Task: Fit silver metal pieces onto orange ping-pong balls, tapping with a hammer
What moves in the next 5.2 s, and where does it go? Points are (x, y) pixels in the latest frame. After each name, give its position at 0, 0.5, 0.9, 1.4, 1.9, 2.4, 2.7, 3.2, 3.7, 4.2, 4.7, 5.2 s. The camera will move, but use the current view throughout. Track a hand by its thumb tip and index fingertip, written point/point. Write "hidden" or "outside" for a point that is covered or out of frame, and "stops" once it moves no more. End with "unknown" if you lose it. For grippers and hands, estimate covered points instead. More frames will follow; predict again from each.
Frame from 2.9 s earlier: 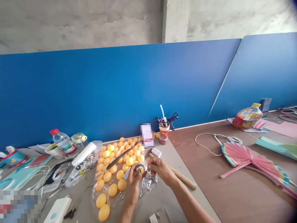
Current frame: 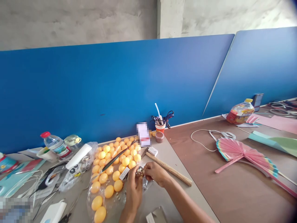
orange ping-pong ball covered in silver studs: (140, 172) (136, 170) (135, 169) (135, 168) (136, 169) (136, 169) (136, 169) (136, 169) (137, 170) stops
left hand: (140, 174)/(138, 167) (138, 171)/(136, 165) (136, 170)/(134, 163) (136, 171)/(133, 164) (137, 171)/(135, 165) (137, 171)/(135, 165) (136, 170)/(135, 166) (138, 171)/(136, 166) (139, 172)/(136, 165) (140, 172)/(136, 164) (141, 174)/(137, 166) (142, 174)/(138, 167)
right hand: (142, 174)/(145, 174) (146, 171)/(147, 170) (151, 177)/(148, 177) (146, 169)/(147, 168) (142, 166)/(145, 168) (142, 171)/(144, 171) (140, 166)/(145, 168) (142, 166)/(143, 167) (141, 169)/(142, 168) (141, 170)/(142, 171) (142, 170)/(144, 171) (143, 172)/(145, 171)

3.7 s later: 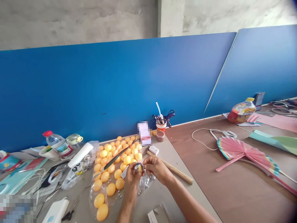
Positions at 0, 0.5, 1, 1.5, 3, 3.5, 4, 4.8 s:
right hand: (143, 167)/(144, 166) (143, 169)/(144, 169) (143, 168)/(145, 169) (145, 170)/(146, 169) (146, 171)/(146, 169) (146, 164)/(147, 162) (152, 173)/(148, 172) (153, 175)/(149, 174)

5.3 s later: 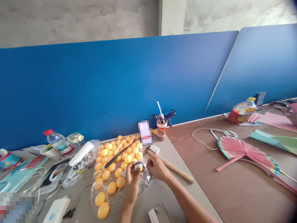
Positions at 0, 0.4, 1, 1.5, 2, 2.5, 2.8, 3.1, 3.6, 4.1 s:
right hand: (150, 168)/(149, 166) (144, 167)/(145, 166) (145, 164)/(146, 163) (145, 165)/(147, 164) (144, 169)/(144, 169) stops

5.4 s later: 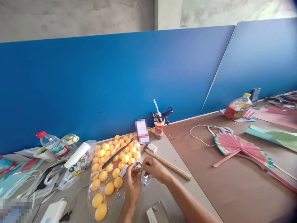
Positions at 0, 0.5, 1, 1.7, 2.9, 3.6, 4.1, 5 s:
left hand: (140, 170)/(136, 164) (139, 170)/(135, 163) (136, 166)/(134, 163) (135, 166)/(132, 163) (134, 167)/(132, 164) (135, 166)/(133, 164) (138, 169)/(135, 161) (139, 168)/(135, 161)
right hand: (140, 167)/(144, 168) (138, 168)/(143, 166) (146, 171)/(144, 171) (147, 172)/(144, 170) (150, 169)/(148, 168) (145, 166)/(144, 165) (143, 167)/(143, 166) (142, 167)/(142, 169)

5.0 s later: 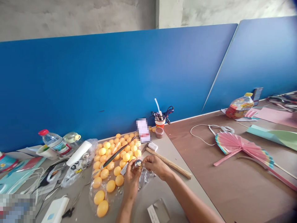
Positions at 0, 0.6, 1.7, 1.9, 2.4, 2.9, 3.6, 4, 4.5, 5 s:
right hand: (143, 166)/(143, 167) (140, 165)/(143, 166) (153, 170)/(149, 168) (152, 168)/(148, 169) (149, 161)/(146, 159) (144, 161)/(144, 160) (141, 165)/(142, 166) (142, 165)/(145, 166) stops

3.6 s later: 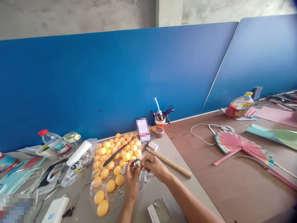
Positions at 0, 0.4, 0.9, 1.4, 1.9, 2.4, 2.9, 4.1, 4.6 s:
left hand: (139, 165)/(136, 160) (140, 166)/(136, 160) (141, 167)/(137, 161) (142, 167)/(138, 162) (134, 164)/(130, 160) (134, 164)/(130, 160) (134, 163)/(131, 160) (136, 164)/(134, 160) (136, 165)/(133, 161)
right hand: (141, 164)/(142, 166) (142, 164)/(145, 166) (142, 165)/(145, 165) (143, 165)/(145, 164) (148, 170)/(145, 169) (147, 169)/(144, 170) (146, 168)/(144, 170) (141, 160)/(143, 162) (140, 164)/(142, 164)

